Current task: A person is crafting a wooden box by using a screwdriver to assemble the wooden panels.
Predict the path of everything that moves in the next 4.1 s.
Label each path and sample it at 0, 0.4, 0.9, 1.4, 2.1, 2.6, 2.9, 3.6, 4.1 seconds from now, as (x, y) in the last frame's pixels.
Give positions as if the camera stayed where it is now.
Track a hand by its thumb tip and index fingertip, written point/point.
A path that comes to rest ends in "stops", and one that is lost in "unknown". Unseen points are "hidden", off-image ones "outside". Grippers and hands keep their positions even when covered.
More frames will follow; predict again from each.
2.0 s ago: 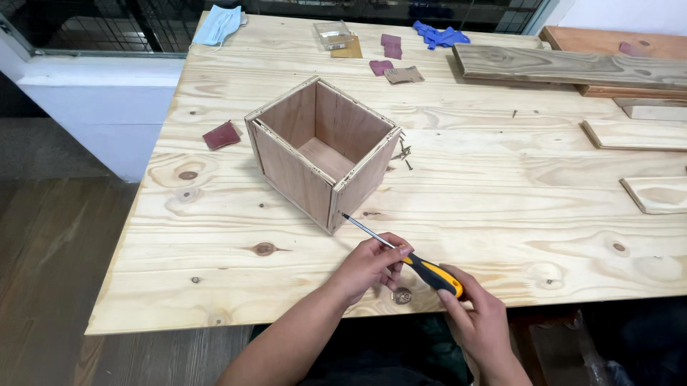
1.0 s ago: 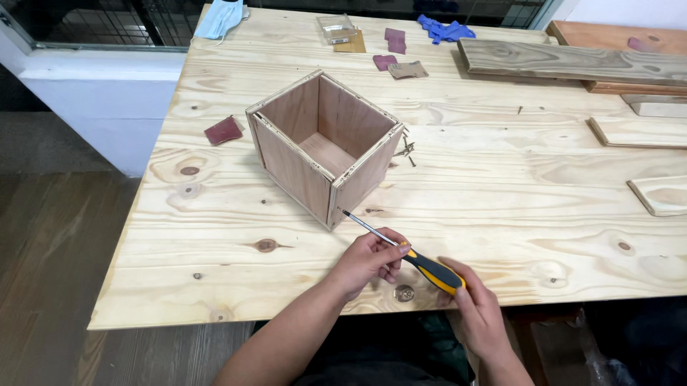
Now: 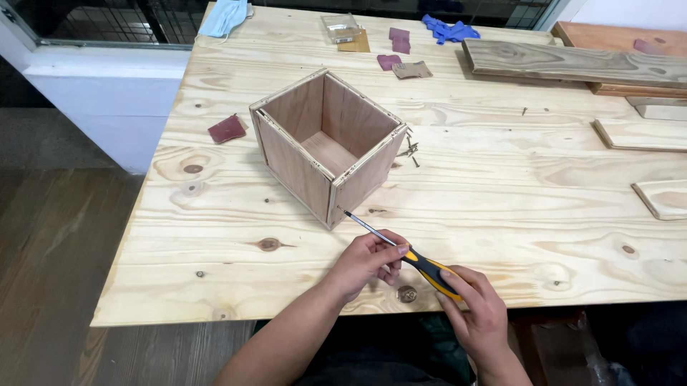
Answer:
yellow and black screwdriver: (413, 257) (413, 259) (413, 260) (410, 258) (406, 259) (408, 263) (404, 266) (403, 265) (407, 272)
left hand: (407, 249)/(406, 247) (407, 252)/(406, 249) (407, 251)/(408, 246) (402, 248)/(405, 245) (346, 215)/(355, 213) (348, 216)/(361, 210) (348, 215)/(360, 214) (349, 216)/(357, 223) (353, 220)/(369, 217)
right hand: (441, 292)/(445, 272) (440, 294)/(445, 271) (442, 293)/(445, 262) (436, 291)/(441, 271) (436, 294)/(441, 278) (443, 293)/(430, 292) (447, 300)/(435, 274) (430, 298)/(437, 269) (423, 303)/(432, 292)

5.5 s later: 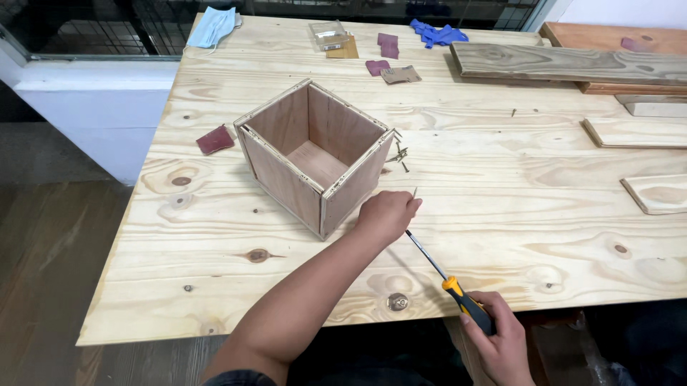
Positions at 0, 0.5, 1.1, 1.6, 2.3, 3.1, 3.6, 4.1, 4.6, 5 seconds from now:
yellow and black screwdriver: (452, 286) (478, 291) (436, 287) (386, 270) (385, 269) (383, 269) stops
small brass screw: (414, 193) (405, 182) (394, 169) stops
left hand: (417, 198)/(405, 218) (406, 183)/(403, 175) (348, 201)/(321, 185) (346, 180)/(327, 189) (347, 179)/(329, 188) (347, 181)/(328, 189) (335, 206)/(321, 179) (379, 264)/(377, 278) (384, 267)/(381, 278) (384, 268)/(384, 277)
right hand: (464, 315)/(466, 301) (487, 320)/(489, 306) (454, 312)/(452, 298) (404, 292)/(401, 276) (403, 288)/(399, 275) (400, 292)/(398, 275) (400, 290)/(403, 271) (403, 295)/(396, 290) (409, 307)/(411, 290) (409, 315)/(418, 292)

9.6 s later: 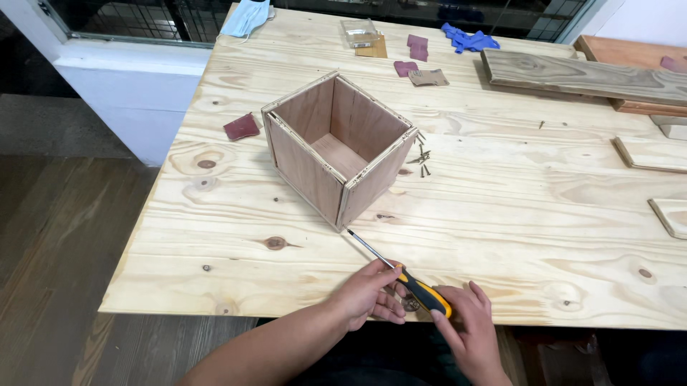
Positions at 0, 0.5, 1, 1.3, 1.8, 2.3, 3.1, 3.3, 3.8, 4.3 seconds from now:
yellow and black screwdriver: (401, 274) (403, 276) (402, 274) (402, 275) (404, 274) (402, 275) (402, 273) (402, 273) (405, 282) (341, 282)
left hand: (401, 268)/(403, 271) (402, 266)/(402, 270) (403, 264)/(402, 271) (400, 267)/(401, 271) (402, 263)/(401, 270) (401, 267)/(403, 270) (399, 268)/(403, 270) (399, 268)/(404, 268) (405, 270)/(407, 277) (349, 264)/(349, 284)
right hand: (434, 311)/(433, 296) (430, 317)/(440, 291) (433, 311)/(436, 294) (439, 310)/(434, 291) (434, 312)/(440, 299) (429, 312)/(435, 288) (435, 308)/(433, 286) (430, 312)/(434, 291) (436, 321)/(440, 301) (345, 225)/(346, 230)

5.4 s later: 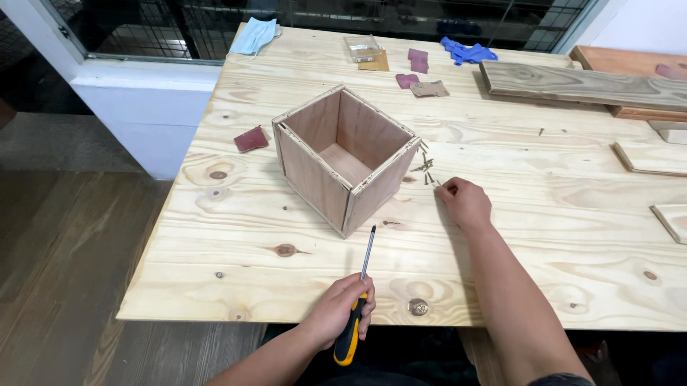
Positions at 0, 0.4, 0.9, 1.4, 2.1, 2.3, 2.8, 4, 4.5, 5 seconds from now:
yellow and black screwdriver: (361, 293) (376, 289) (422, 290) (455, 273) (453, 278) (453, 277) (458, 231) (470, 173) (488, 189) (524, 168)
open plywood box: (345, 159) (345, 159) (345, 159) (344, 161) (340, 180) (341, 179) (359, 182) (373, 211) (401, 207) (405, 221)
left hand: (371, 279)/(370, 300) (386, 275)/(389, 301) (428, 273)/(445, 264) (356, 206)/(333, 176) (405, 202)/(378, 195) (402, 198)/(374, 193) (333, 106)/(305, 145) (302, 157)/(316, 158) (378, 237)/(360, 227) (325, 202)/(334, 200)
right hand: (438, 189)/(442, 194) (434, 183)/(439, 175) (419, 318)/(402, 304) (462, 296)/(445, 294) (463, 302)/(445, 293) (461, 300)/(444, 292) (456, 251)/(444, 228) (470, 195)/(460, 188) (479, 198)/(479, 179) (510, 192)/(503, 178)

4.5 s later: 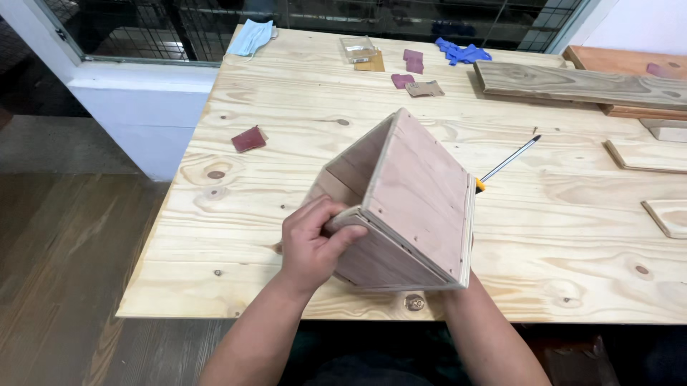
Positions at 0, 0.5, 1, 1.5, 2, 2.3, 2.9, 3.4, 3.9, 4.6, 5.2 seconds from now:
yellow and black screwdriver: (479, 186) (512, 164) (400, 134) (420, 124) (497, 202) (429, 206) (429, 208) (415, 210) (410, 209) (415, 209) (416, 216)
open plywood box: (393, 202) (396, 215) (378, 211) stops
left hand: (369, 229)/(352, 221) (319, 198)/(328, 196) (310, 205)/(307, 207) (300, 196)/(289, 183) (337, 203)/(351, 173) (364, 213)/(387, 202) (371, 217)/(390, 211) (416, 229)/(405, 231) (408, 228)/(409, 236) (415, 228)/(412, 226) (412, 234)/(414, 232)
right hand: (470, 194)/(470, 176) (499, 187)/(492, 174) (404, 153)/(410, 144) (428, 144)/(430, 131) (532, 144)/(525, 110) (488, 165)/(473, 115) (489, 164)/(462, 120) (473, 133)/(431, 129) (472, 117)/(410, 128) (479, 161)/(448, 118) (513, 128)/(430, 150)

